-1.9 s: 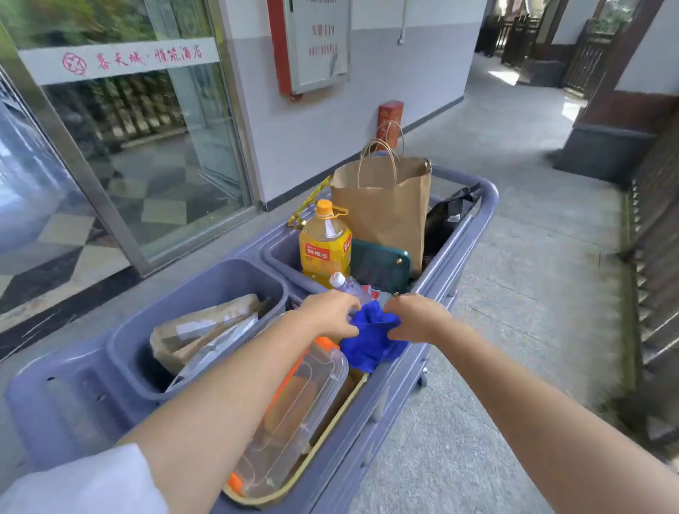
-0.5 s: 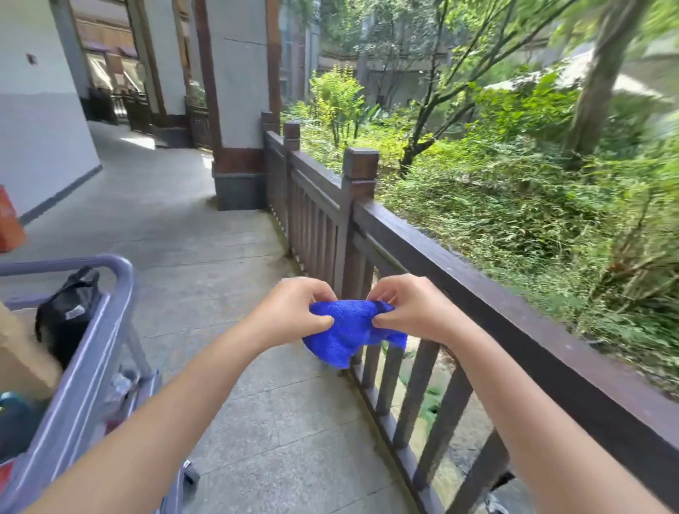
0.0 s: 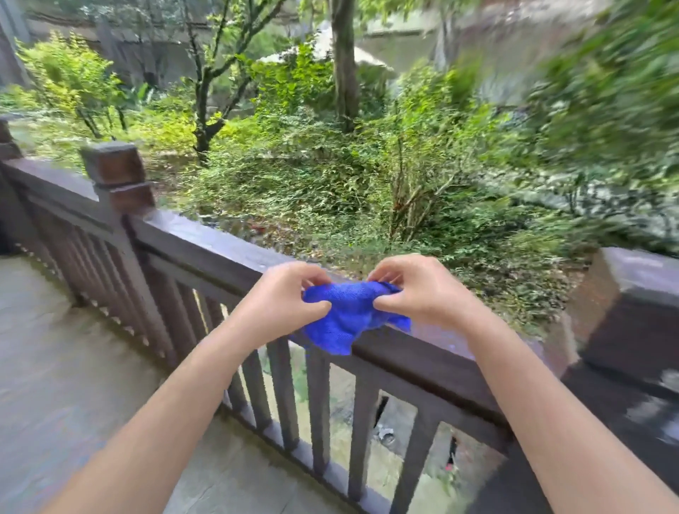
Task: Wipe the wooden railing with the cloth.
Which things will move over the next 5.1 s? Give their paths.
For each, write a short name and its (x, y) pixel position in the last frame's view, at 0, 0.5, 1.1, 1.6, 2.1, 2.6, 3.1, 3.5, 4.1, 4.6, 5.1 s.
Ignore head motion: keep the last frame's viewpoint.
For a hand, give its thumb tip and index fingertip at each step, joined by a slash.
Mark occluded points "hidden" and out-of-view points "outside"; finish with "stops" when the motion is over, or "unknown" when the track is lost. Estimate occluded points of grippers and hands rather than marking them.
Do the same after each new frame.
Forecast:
blue cloth: (348, 313) (470, 297) (469, 343) (386, 308) (420, 322) (288, 267) (269, 261) (193, 231) (195, 229) (153, 218) (161, 220)
left hand: (324, 303)/(336, 292) (447, 286)/(459, 279) (477, 356)/(484, 348) (383, 305)/(394, 290) (439, 328)/(451, 312) (292, 264)/(294, 257) (267, 263)/(281, 258) (193, 226)/(200, 221) (192, 226)/(207, 224) (153, 210)/(160, 202) (160, 224)/(175, 211)
right hand: (380, 301)/(367, 287) (503, 295)/(492, 282) (488, 343)/(504, 322) (404, 303)/(414, 282) (474, 332)/(488, 326) (360, 292)/(377, 283) (285, 265)/(309, 263) (225, 246)/(250, 237) (190, 229)/(220, 230) (159, 222)/(186, 214) (166, 215)/(184, 197)

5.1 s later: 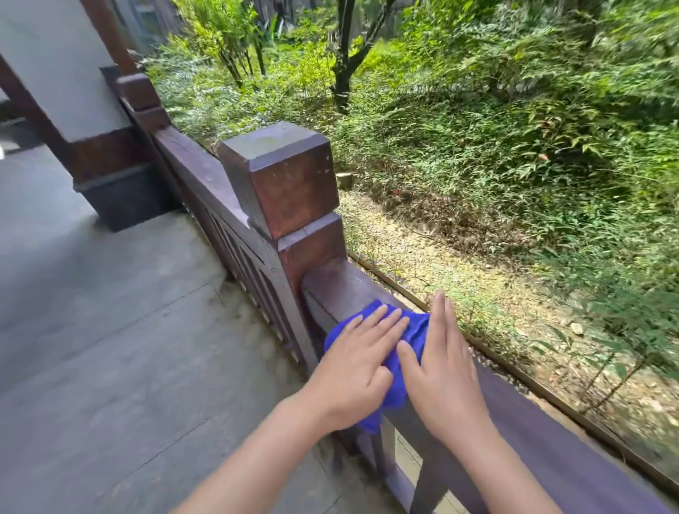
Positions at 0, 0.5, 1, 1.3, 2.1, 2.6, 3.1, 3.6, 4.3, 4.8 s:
blue cloth: (384, 350) (375, 353) (229, 343) (141, 292) (204, 208) (240, 215) (255, 218) (232, 195) (248, 202) (205, 164)
left hand: (385, 363)/(408, 312) (349, 355)/(374, 317) (216, 331)/(234, 311) (129, 280)/(148, 263) (200, 196)/(215, 187) (247, 198)/(253, 201) (247, 223)/(273, 214) (224, 194)/(248, 184) (248, 206)/(265, 194) (205, 163)/(220, 155)
right hand: (399, 338)/(439, 287) (375, 411)/(395, 357) (246, 344)/(238, 314) (157, 288)/(155, 270) (213, 205)/(213, 190) (249, 199)/(256, 203) (256, 211)/(284, 201) (235, 192)/(255, 176) (258, 213)/(288, 203) (224, 182)/(251, 175)

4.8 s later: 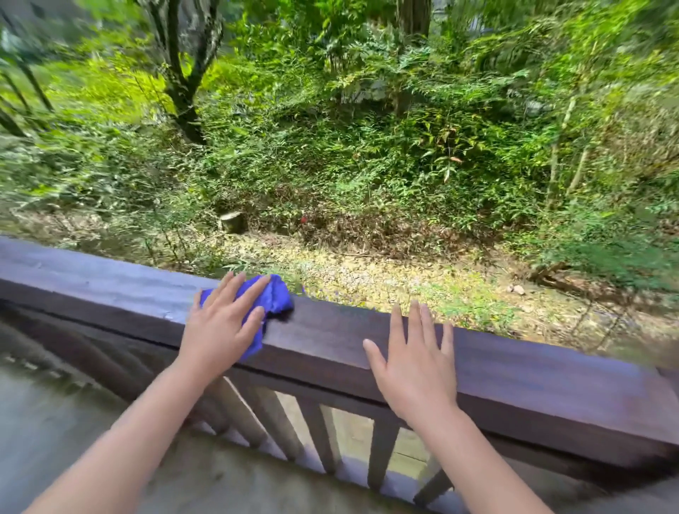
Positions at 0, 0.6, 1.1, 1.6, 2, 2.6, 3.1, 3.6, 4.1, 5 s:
blue cloth: (249, 307) (256, 326) (127, 290) (98, 279) (31, 267) (8, 255) outside outside outside outside
left hand: (260, 307)/(264, 277) (267, 320)/(286, 294) (130, 272)/(143, 251) (100, 271)/(126, 257) (26, 258)/(58, 247) (11, 256)/(37, 241) outside outside outside outside
right hand: (368, 336)/(399, 299) (288, 315)/(315, 284) (193, 299)/(230, 270) (96, 281)/(141, 265) (46, 274)/(99, 257) (22, 270)/(68, 263) (12, 264)/(60, 254) outside outside outside

